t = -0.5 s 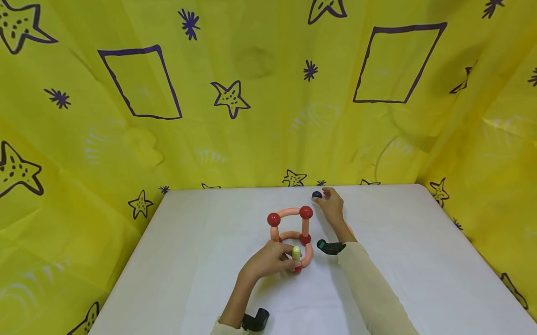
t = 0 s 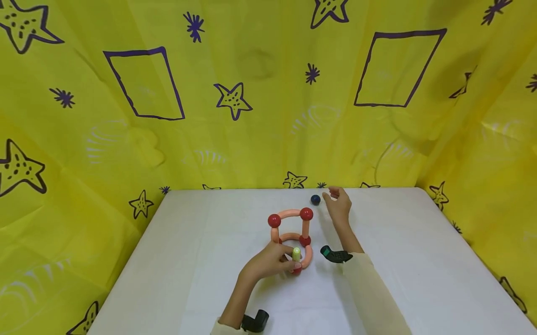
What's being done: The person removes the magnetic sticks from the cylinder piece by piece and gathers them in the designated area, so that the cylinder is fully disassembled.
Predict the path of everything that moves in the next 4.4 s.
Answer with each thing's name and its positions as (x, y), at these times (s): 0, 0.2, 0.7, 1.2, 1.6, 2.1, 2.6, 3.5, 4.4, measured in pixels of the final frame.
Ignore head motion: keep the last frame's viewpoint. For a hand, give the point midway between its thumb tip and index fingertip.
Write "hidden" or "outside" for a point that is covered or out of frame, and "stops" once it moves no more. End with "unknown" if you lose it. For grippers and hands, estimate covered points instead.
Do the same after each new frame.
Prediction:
yellow-green straight magnetic stick: (296, 256) (296, 256) (296, 256) (296, 256) (301, 258) (309, 260) (311, 263) stops
right hand: (331, 191) (338, 185) (331, 198) (294, 252) (303, 257) (309, 265) (310, 268) (305, 268) (306, 269)

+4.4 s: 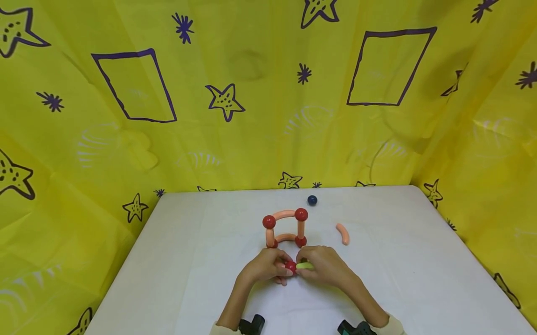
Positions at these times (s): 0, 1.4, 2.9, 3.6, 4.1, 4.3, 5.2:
yellow-green straight magnetic stick: (305, 266) (309, 252) (380, 252) stops
right hand: (301, 270) (306, 253) (382, 245) (382, 245) (384, 239) (385, 231) (306, 260)

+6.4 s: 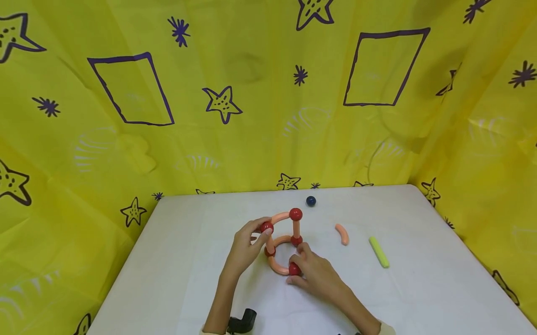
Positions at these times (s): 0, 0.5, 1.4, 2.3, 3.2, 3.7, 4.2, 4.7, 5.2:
peach curved magnetic stick: hidden hidden (287, 253) (287, 253) (289, 252) (288, 253) (289, 253) (292, 250) (302, 238)
peach curved magnetic stick: (280, 217) (277, 217) (273, 225) stops
red magnetic ball: (267, 228) (268, 231) (277, 242) stops
left hand: (275, 225) (275, 231) (282, 245) stops
right hand: (292, 276) (298, 270) (309, 264) (293, 247) (286, 249) (286, 249) (286, 248) (292, 249) (302, 237)

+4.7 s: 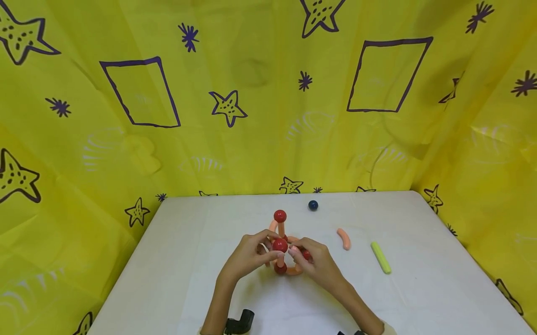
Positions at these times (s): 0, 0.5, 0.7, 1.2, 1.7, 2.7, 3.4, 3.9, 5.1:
peach curved magnetic stick: (294, 252) (305, 241) (310, 240) (345, 229) (352, 232) (349, 236) stops
left hand: (286, 250) (286, 250) (286, 249) (286, 250) (286, 249) (286, 249) (286, 250) (286, 250) (278, 240)
right hand: (294, 251) (305, 240) (312, 237) (347, 225) (355, 227) (356, 232) (357, 234) (352, 223) (281, 272)

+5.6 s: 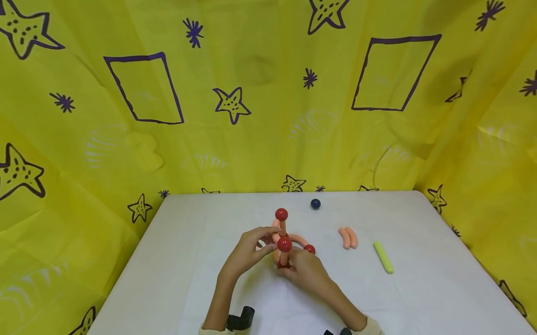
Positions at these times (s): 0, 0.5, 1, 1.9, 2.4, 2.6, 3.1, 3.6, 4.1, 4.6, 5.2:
peach curved magnetic stick: (276, 230) (282, 241) (285, 242) (286, 241) (285, 241) (285, 241) (285, 243) (282, 242) (281, 243) (275, 237) (268, 231)
red magnetic ball: (284, 244) (296, 243) (300, 241) stops
left hand: (283, 241) (286, 244) (287, 244) (296, 243) (295, 243) (295, 243) (295, 244) (293, 243) (290, 244) (286, 245) (283, 243)
right hand: (284, 271) (296, 271) (299, 268) (300, 242) stops

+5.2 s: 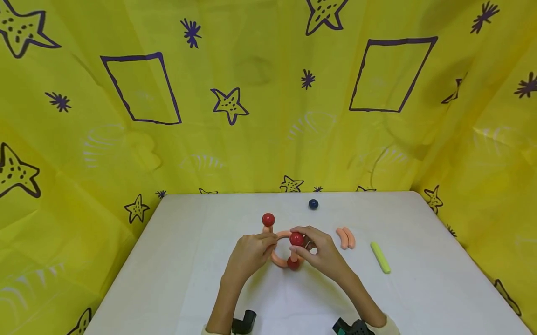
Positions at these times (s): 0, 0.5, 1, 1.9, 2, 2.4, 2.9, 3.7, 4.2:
red magnetic ball: (297, 239) (296, 239) (296, 239) (294, 240) (294, 240) (296, 236) (299, 232) (330, 208) (327, 205)
left hand: (281, 243) (291, 255) (300, 264) (303, 253) (302, 253) (301, 257) (301, 259) stops
right hand: (296, 242) (295, 242) (296, 242) (295, 243) (294, 243) (297, 239) (300, 235) (333, 209) (331, 205)

